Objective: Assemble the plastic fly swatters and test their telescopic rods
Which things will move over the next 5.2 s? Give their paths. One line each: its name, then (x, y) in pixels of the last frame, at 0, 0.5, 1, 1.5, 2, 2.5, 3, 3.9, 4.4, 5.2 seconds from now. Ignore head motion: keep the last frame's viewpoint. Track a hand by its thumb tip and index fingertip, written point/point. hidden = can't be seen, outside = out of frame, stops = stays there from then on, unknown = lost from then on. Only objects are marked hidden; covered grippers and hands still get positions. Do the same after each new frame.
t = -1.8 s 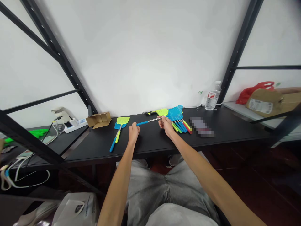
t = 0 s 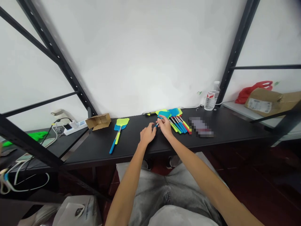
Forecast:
neon yellow fly swatter head: (122, 122) (122, 122) (122, 122) (133, 113) (167, 113) (168, 114) (170, 114) (166, 115) (168, 115) (173, 113)
telescopic rod with neon yellow handle: (118, 135) (118, 135) (118, 133) (125, 128) (153, 126) (151, 126) (149, 126) (144, 128) stops
left hand: (156, 128)/(155, 125) (158, 128)/(160, 126) (123, 132)/(121, 130) (126, 130)/(125, 129) (155, 127)/(154, 125) (151, 126)/(152, 126) (149, 127)/(150, 128) (152, 125)/(152, 124) (151, 124)/(151, 123) (143, 127)/(144, 126)
right hand: (158, 119)/(158, 116) (159, 121)/(155, 121) (156, 125)/(152, 126) (156, 125)/(153, 125) (156, 119)/(151, 122) (157, 118)/(153, 123) (159, 117)/(154, 122) (156, 120)/(156, 121) (157, 120)/(156, 120) (162, 116)/(161, 118)

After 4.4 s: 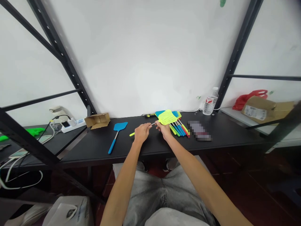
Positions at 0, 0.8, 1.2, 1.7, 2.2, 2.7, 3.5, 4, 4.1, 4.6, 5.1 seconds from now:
neon yellow fly swatter head: (167, 117) (172, 116) (172, 117) (189, 117) (170, 112) (161, 118) (166, 119) (180, 115) stops
telescopic rod with neon yellow handle: (143, 128) (142, 127) (140, 128) (132, 126) (135, 127) (159, 112) (152, 121) (144, 123) stops
left hand: (151, 126)/(151, 125) (143, 128)/(144, 127) (141, 129)/(140, 128) (132, 128)/(133, 127) (132, 129)/(133, 128) (152, 119)/(154, 117) (148, 124)/(151, 122) (140, 126)/(143, 123) stops
right hand: (156, 121)/(155, 122) (162, 118)/(161, 120) (161, 119)/(161, 120) (173, 114)/(172, 118) (164, 121)/(162, 121) (158, 127)/(157, 127) (161, 122)/(160, 121) (174, 114)/(174, 114) stops

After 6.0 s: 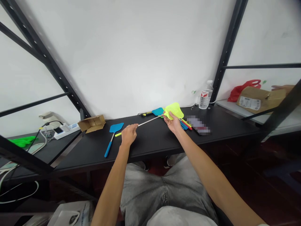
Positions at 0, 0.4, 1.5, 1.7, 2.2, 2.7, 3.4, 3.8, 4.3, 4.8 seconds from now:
neon yellow fly swatter head: (174, 111) (172, 111) (177, 108) (177, 107) (177, 107) (176, 108) (177, 108) (182, 108) (179, 108) (178, 110)
left hand: (135, 127)/(138, 125) (135, 127)/(138, 125) (142, 127)/(142, 127) (141, 126)/(142, 127) (141, 127)/(141, 127) (141, 128)/(142, 127) (142, 127)/(141, 127) (138, 125)/(137, 126) (142, 126)/(141, 124) (137, 125)/(138, 125)

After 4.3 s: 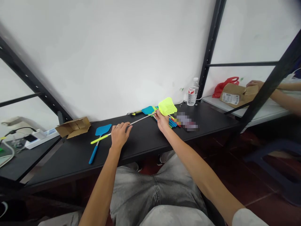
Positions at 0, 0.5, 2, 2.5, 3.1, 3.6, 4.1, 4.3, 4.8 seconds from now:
neon yellow fly swatter head: (167, 106) (167, 109) (178, 106) (184, 105) (187, 103) (191, 102) (193, 101) stops
telescopic rod with neon yellow handle: (126, 127) (123, 127) (126, 125) (129, 124) (132, 123) stops
left hand: (131, 127)/(130, 125) (126, 126)/(126, 126) (123, 127)/(124, 126) (123, 127)/(124, 126) (123, 127)/(125, 127) (122, 127)/(123, 127) stops
right hand: (157, 110)/(158, 110) (155, 111)/(157, 111) (156, 110)/(154, 114) (154, 111)/(153, 113) (151, 114)/(149, 116) (156, 111)/(154, 114) (158, 109)/(156, 113) stops

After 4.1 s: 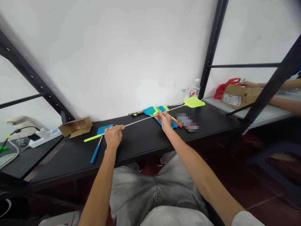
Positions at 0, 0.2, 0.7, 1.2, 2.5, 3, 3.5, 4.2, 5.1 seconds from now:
neon yellow fly swatter head: (194, 102) (194, 102) (194, 102) (194, 102) (175, 107) (176, 105) (182, 108) (176, 106) (178, 106)
telescopic rod with neon yellow handle: (135, 122) (135, 122) (135, 122) (135, 121) (128, 126) (131, 126) (136, 124) stops
left hand: (122, 127)/(123, 127) (122, 127)/(123, 127) (122, 127)/(123, 127) (121, 127)/(121, 127) (128, 127)/(129, 126) (130, 128)/(129, 125) stops
right hand: (159, 110)/(157, 114) (160, 109)/(158, 114) (161, 109)/(159, 113) (160, 109)/(158, 113) (155, 112)/(150, 116) (165, 108)/(160, 110) (176, 108)/(172, 109) (169, 107)/(165, 112) (173, 107)/(168, 110)

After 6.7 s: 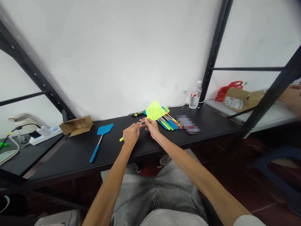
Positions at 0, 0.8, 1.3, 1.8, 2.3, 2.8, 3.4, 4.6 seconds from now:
neon yellow fly swatter head: (155, 110) (154, 113) (153, 112) (153, 112) (156, 113) (150, 106) (155, 111) (152, 112)
telescopic rod with neon yellow handle: (134, 129) (137, 130) (136, 130) (136, 130) (138, 132) (147, 125) (158, 126) (158, 125)
blue telescopic fly swatter: (101, 138) (101, 138) (101, 138) (101, 138) (101, 138) (101, 138) (101, 138) (115, 128)
left hand: (141, 125)/(140, 124) (140, 129)/(140, 128) (140, 128)/(141, 130) (140, 127)/(141, 129) (138, 135)/(137, 134) (147, 129)/(147, 131) (154, 126)/(153, 123) (114, 131)/(113, 130)
right hand: (144, 118)/(143, 120) (151, 115)/(149, 116) (148, 116)/(147, 117) (148, 116)/(146, 118) (154, 113)/(151, 115) (150, 116)/(152, 111) (151, 118)/(147, 115) (147, 121)/(143, 122)

